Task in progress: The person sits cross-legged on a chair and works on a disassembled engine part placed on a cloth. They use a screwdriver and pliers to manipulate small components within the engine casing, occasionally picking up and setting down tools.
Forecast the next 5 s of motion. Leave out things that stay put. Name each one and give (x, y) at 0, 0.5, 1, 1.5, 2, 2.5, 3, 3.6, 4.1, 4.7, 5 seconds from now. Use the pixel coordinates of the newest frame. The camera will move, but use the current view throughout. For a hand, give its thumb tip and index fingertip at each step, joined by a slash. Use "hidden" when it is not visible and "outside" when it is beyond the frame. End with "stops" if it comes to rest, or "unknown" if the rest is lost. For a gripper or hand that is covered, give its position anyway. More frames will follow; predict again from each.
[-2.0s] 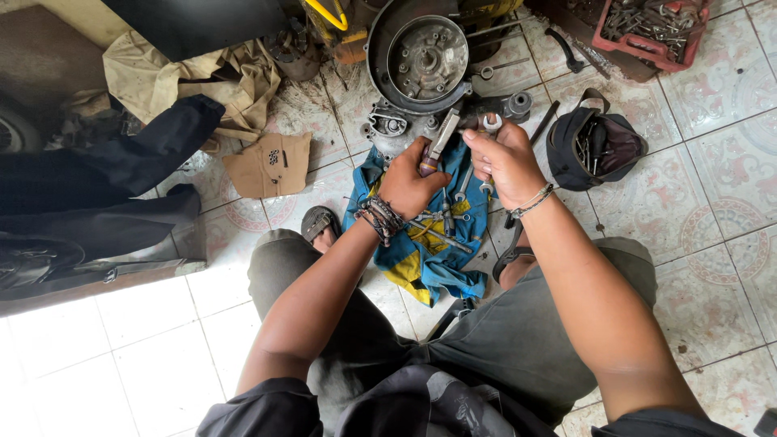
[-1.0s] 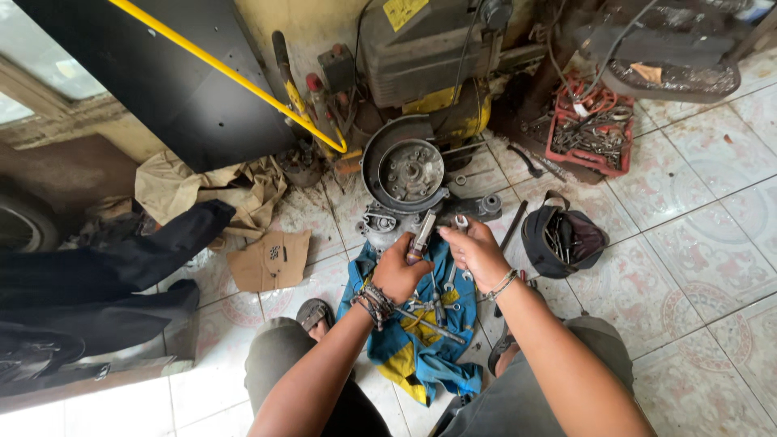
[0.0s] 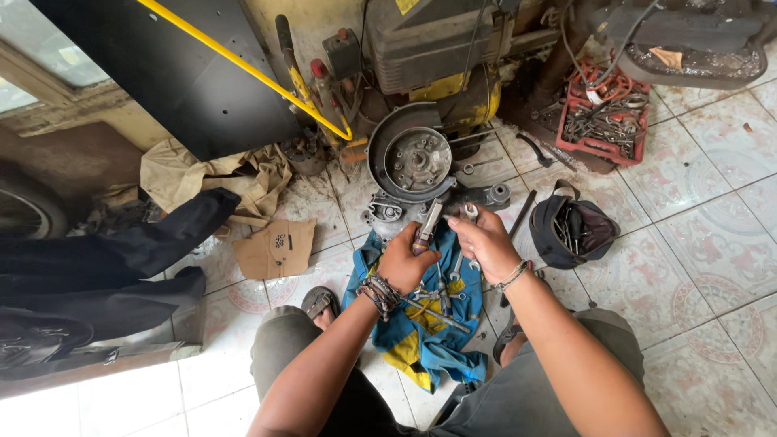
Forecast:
brown-handled combination pliers: (426, 229) (426, 228) (427, 227) (426, 228) (424, 228) (425, 232) (420, 232) hidden hidden (405, 321) (405, 319)
small open-end wrench: (472, 237) (472, 236) (472, 237) (472, 237) (468, 221) (470, 220) (467, 226) (442, 260) (436, 296) hidden hidden
left hand: (439, 261)/(429, 248) (439, 261)/(429, 247) (440, 261)/(430, 248) (440, 262)/(430, 249) (440, 261)/(430, 249) (440, 264)/(430, 251) (440, 262)/(431, 251) (416, 327)/(432, 319) (409, 322)/(400, 328) (417, 306)/(411, 300) (415, 306)/(411, 299)
right hand: (451, 226)/(456, 228) (449, 226)/(456, 229) (453, 222)/(455, 229) (454, 221)/(456, 231) (447, 227)/(449, 217) (448, 227)/(450, 221) (448, 231)/(448, 221) (433, 274)/(442, 269) (429, 303)/(436, 305) (411, 296)/(417, 307) (402, 296)/(413, 304)

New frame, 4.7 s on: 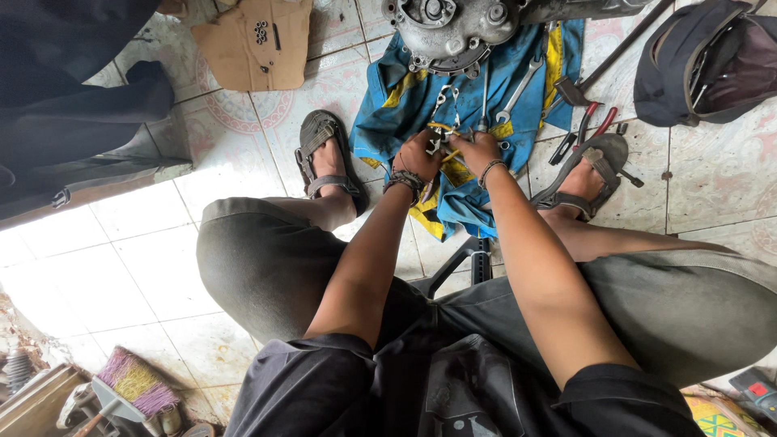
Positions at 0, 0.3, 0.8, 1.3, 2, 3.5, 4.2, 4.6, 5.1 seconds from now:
small open-end wrench: hidden hidden hidden (492, 177) (477, 222) (471, 227) stops
blue and yellow cloth: (456, 119) (456, 119) (456, 119) (456, 119) (452, 130) stops
left hand: (448, 150)/(442, 140) (446, 149)/(443, 139) (436, 139)/(434, 135) (432, 127)/(430, 129) (461, 180)/(454, 187) (468, 185)/(467, 192) (460, 189)/(461, 191) (467, 179)/(462, 184) (465, 192)/(454, 193)
right hand: (443, 136)/(449, 150) (431, 135)/(443, 149) (441, 186)/(466, 192) (487, 186)/(496, 187) (485, 197)/(490, 207) (487, 176)/(485, 194) (460, 177)/(458, 187) (488, 168)/(485, 168) (468, 174)/(467, 184)

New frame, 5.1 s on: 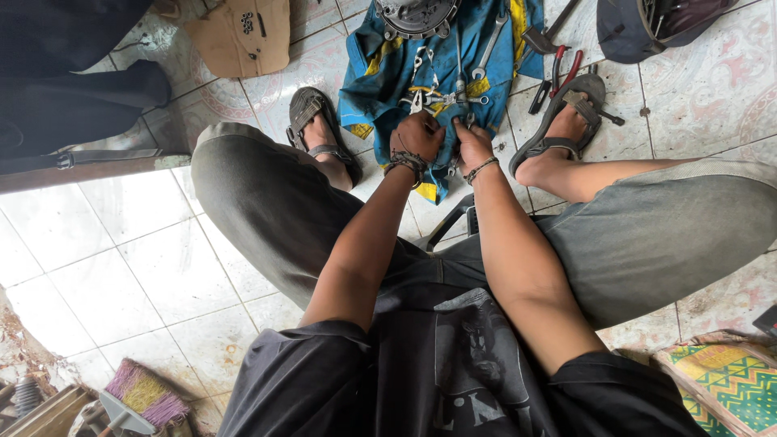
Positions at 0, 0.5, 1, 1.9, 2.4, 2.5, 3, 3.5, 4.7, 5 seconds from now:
left hand: (448, 129)/(437, 132) (451, 128)/(451, 126) (449, 132)/(448, 125) (457, 130)/(452, 122) (451, 130)/(449, 122) (453, 132)/(451, 124) (446, 131)/(443, 127) stops
right hand: (448, 109)/(449, 122) (443, 118)/(439, 120) (452, 117)/(452, 125) (457, 110)/(453, 114) (444, 113)/(442, 117) (452, 109)/(445, 119) (444, 114)/(437, 123) (438, 115)/(436, 125) (435, 118)/(433, 127) (432, 121)/(439, 131)

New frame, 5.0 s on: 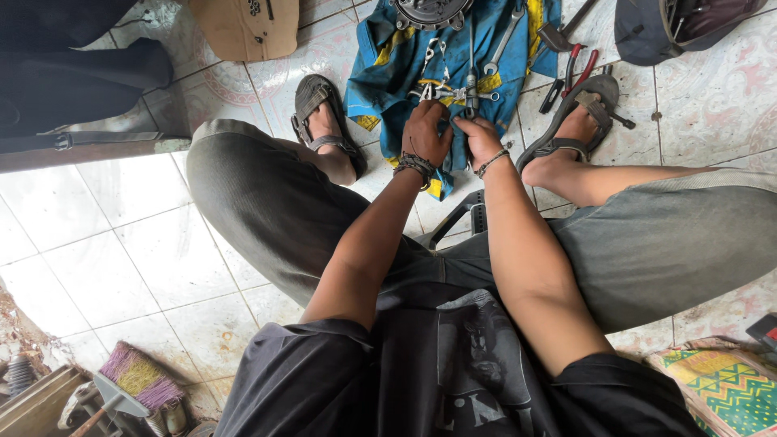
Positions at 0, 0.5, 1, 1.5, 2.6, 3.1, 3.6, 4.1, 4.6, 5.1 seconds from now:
yellow-handled snap ring pliers: (442, 90) (442, 90) (442, 90) (440, 78) outside outside outside outside outside outside
left hand: (458, 123)/(451, 120) (438, 141)/(438, 143) (427, 97)/(429, 89) (419, 84)/(415, 81) outside outside outside outside outside outside
right hand: (444, 111)/(450, 122) (451, 142)/(456, 155) (481, 84)/(484, 84) (451, 90)/(452, 96) outside outside outside outside outside outside

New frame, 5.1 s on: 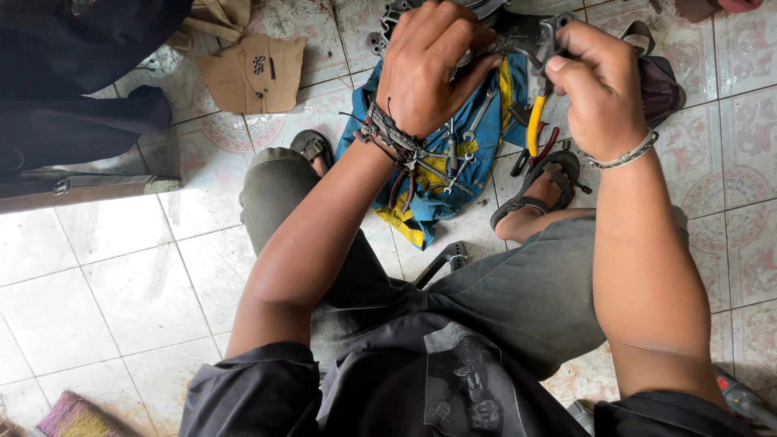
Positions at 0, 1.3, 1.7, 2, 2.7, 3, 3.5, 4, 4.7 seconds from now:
small metal shaft part: (499, 47) (505, 72) (505, 71) (504, 70) (508, 78) (509, 81) (511, 86) (502, 73) (487, 81)
yellow-handled snap ring pliers: (540, 95) (535, 108) (533, 105) (536, 105) (541, 99) (552, 84) (543, 100) (537, 96) (508, 113)
left hand: (501, 58)/(487, 50) (514, 81)/(489, 71) (514, 77)/(489, 69) (511, 75)/(485, 69) (511, 81)/(497, 65) (509, 78)/(501, 61) (513, 98)/(506, 88) (491, 72)/(492, 100) (484, 96)/(472, 111)
right hand: (555, 72)/(558, 88) (540, 87)/(543, 99) (540, 84)/(549, 99) (542, 85)/(553, 100) (548, 80)/(556, 90) (567, 52)/(565, 64) (525, 80)/(529, 85) (506, 82)/(513, 73) (492, 82)/(516, 81)

